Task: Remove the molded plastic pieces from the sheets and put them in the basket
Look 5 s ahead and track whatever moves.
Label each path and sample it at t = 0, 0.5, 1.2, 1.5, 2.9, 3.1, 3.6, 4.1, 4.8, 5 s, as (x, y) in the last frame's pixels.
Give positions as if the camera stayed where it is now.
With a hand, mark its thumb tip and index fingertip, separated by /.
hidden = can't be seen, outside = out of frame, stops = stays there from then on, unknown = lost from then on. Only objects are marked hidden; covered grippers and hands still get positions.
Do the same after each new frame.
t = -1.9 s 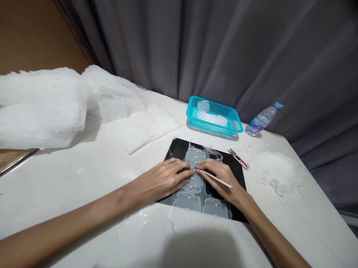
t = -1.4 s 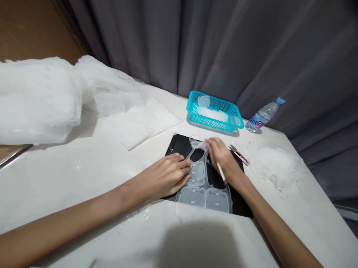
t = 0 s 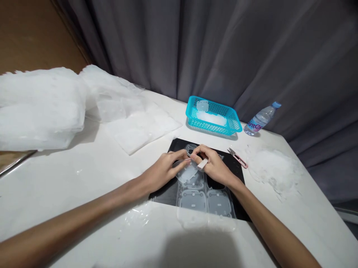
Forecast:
white craft knife: (202, 163) (197, 156) (227, 163) (229, 159) (214, 153) (212, 172) (206, 160) stops
pink thread snips: (238, 158) (238, 158) hidden hidden hidden hidden (234, 153) (215, 163) (211, 166) (210, 167)
translucent molded plastic piece: (188, 171) (192, 170) (190, 167) (194, 163) (193, 164) (190, 162) (186, 166) (185, 168) (186, 171) (184, 168)
left hand: (190, 162)/(190, 167) (184, 173)/(193, 174) (190, 154)/(187, 160) (194, 166)/(191, 158) (196, 172)/(196, 164) (196, 169)/(191, 159) (196, 166)/(189, 163) (197, 166)/(187, 160) (200, 168)/(191, 164) (199, 170)/(190, 167)
right hand: (192, 155)/(193, 159) (202, 147)/(201, 151) (202, 162)/(202, 162) (205, 158)/(204, 159) (205, 154)/(203, 153) (212, 162)/(212, 160) (237, 154)/(236, 157) (218, 161)/(217, 169) (213, 168)/(211, 184) (212, 171)/(204, 177)

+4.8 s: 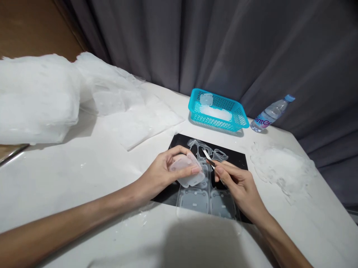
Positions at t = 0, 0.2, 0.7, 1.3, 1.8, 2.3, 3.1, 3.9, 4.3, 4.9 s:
pink thread snips: (214, 165) (213, 166) (212, 170) (210, 174) (210, 175) (210, 176) (217, 169) (213, 173) stops
translucent molded plastic piece: (187, 170) (185, 167) (185, 165) (187, 169) (190, 170) (189, 170) (194, 174) (199, 178) stops
left hand: (203, 168)/(193, 162) (201, 169)/(192, 165) (198, 172)/(190, 167) (200, 176)/(193, 173) (200, 178)/(195, 174) (200, 179)/(195, 174) (200, 175)/(195, 170) (203, 172)/(198, 171) (203, 174)/(197, 173) (200, 174)/(187, 176)
right hand: (217, 167)/(214, 185) (217, 171)/(206, 176) (215, 179)/(203, 166) (216, 181)/(205, 164) (216, 182)/(204, 167) (216, 182)/(204, 167) (222, 176)/(210, 163) (219, 176)/(205, 167) (217, 178)/(204, 168) (215, 177)/(202, 169)

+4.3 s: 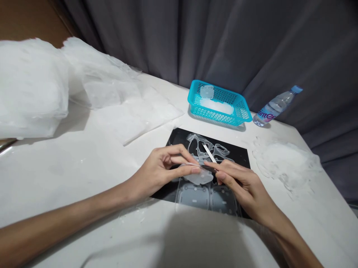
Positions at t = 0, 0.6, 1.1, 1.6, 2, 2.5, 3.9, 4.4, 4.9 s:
white craft knife: (210, 155) (210, 155) (210, 155) (210, 155) (210, 155) (210, 155) (255, 149) (250, 174) (236, 190)
pink thread snips: (213, 169) (211, 168) (229, 151) (246, 145) (251, 152) stops
translucent molded plastic sheet: (209, 188) (209, 188) (209, 188) (209, 188) (209, 188) (209, 188) (209, 188) (211, 180) (209, 183)
left hand: (202, 171)/(196, 169) (199, 170)/(186, 172) (200, 167)/(190, 167) (200, 167)/(200, 166) (199, 168)/(195, 170) (198, 170)/(192, 176) (210, 128)/(205, 121) (195, 178)/(204, 155) (196, 189)/(203, 166)
right hand: (218, 174)/(204, 164) (215, 174)/(201, 165) (234, 154)/(222, 149) (246, 145)/(243, 142) (223, 158)/(214, 148) (247, 144)/(240, 151) (239, 152)/(238, 148) (216, 175)/(216, 177) (209, 178)/(205, 177)

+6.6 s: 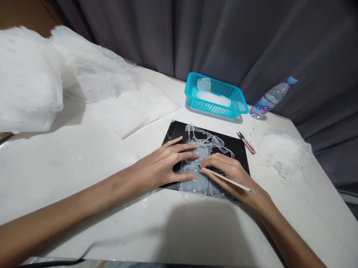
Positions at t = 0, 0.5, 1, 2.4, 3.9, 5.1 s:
white craft knife: (229, 180) (227, 192) (257, 144) (221, 153) (231, 166) (258, 125)
translucent molded plastic sheet: (205, 167) (204, 161) (207, 166) (208, 165) (210, 179) (203, 150)
translucent molded plastic piece: (196, 154) (194, 150) (210, 134) (193, 166) (199, 164) hidden
translucent molded plastic piece: (219, 188) (219, 188) (219, 188) (219, 188) (219, 188) (211, 155)
left hand: (195, 179)/(199, 156) (193, 183)/(195, 178) (193, 148)/(198, 158) (198, 158)/(199, 173) (194, 149)/(209, 159) (186, 154)/(195, 142)
right hand: (204, 173)/(200, 173) (202, 160)/(195, 156) (221, 135)/(214, 135) (220, 136)/(215, 139) (209, 150)/(207, 155) (257, 109)/(233, 118)

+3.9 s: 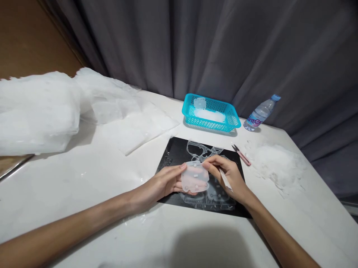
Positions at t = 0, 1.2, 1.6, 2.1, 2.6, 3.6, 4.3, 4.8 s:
white craft knife: (225, 179) (248, 140) (255, 169) (240, 186) (236, 188) (240, 193) (254, 158) (251, 188)
translucent molded plastic sheet: (205, 192) (200, 164) (198, 160) (201, 159) (200, 159) (200, 159) (200, 158) (203, 152)
translucent molded plastic piece: (219, 195) (208, 169) (207, 167) (210, 166) (210, 166) (210, 166) (228, 142) (197, 164)
left hand: (190, 164)/(205, 173) (185, 169)/(193, 156) (199, 202)/(207, 184) (198, 194)/(210, 181) (198, 194)/(210, 180) (196, 192)/(209, 178) (197, 194)/(209, 179) (200, 166)/(201, 168)
right hand: (205, 165)/(204, 169) (244, 126)/(226, 133) (252, 156)/(227, 167) (218, 178)/(214, 179) (216, 182)/(211, 183) (218, 184)/(211, 183) (240, 143)/(234, 141) (224, 173)/(206, 173)

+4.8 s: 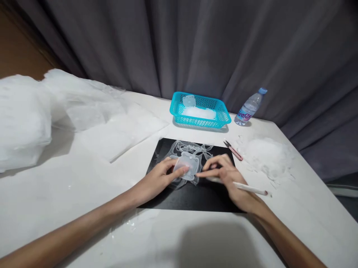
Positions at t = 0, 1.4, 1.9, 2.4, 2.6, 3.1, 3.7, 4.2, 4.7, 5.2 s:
white craft knife: (242, 186) (227, 167) (219, 194) (222, 197) (219, 199) (217, 199) (214, 200) (208, 199) (210, 197) (238, 185)
translucent molded plastic sheet: (193, 153) (193, 153) (198, 158) (200, 162) (203, 164) (202, 164) (202, 164) (201, 169) (199, 168) (199, 165)
translucent molded plastic piece: (187, 166) (187, 187) (187, 179) (187, 178) (187, 177) (186, 175) (185, 174) (183, 160) hidden hidden
left hand: (190, 167)/(193, 170) (190, 173)/(188, 181) (180, 162)/(193, 166) (171, 153)/(192, 162) (166, 151)/(192, 162) (169, 153)/(192, 162) (171, 153)/(191, 164) (189, 144)/(186, 152) (187, 170)/(196, 164) (192, 219)/(206, 185)
right hand: (214, 173)/(197, 175) (223, 154)/(221, 155) (210, 179)/(207, 179) (211, 190)/(208, 179) (209, 193)/(208, 187) (207, 191)/(209, 188) (207, 187)/(210, 188) (200, 185)/(206, 187) (202, 179)/(205, 184) (219, 171)/(210, 174)

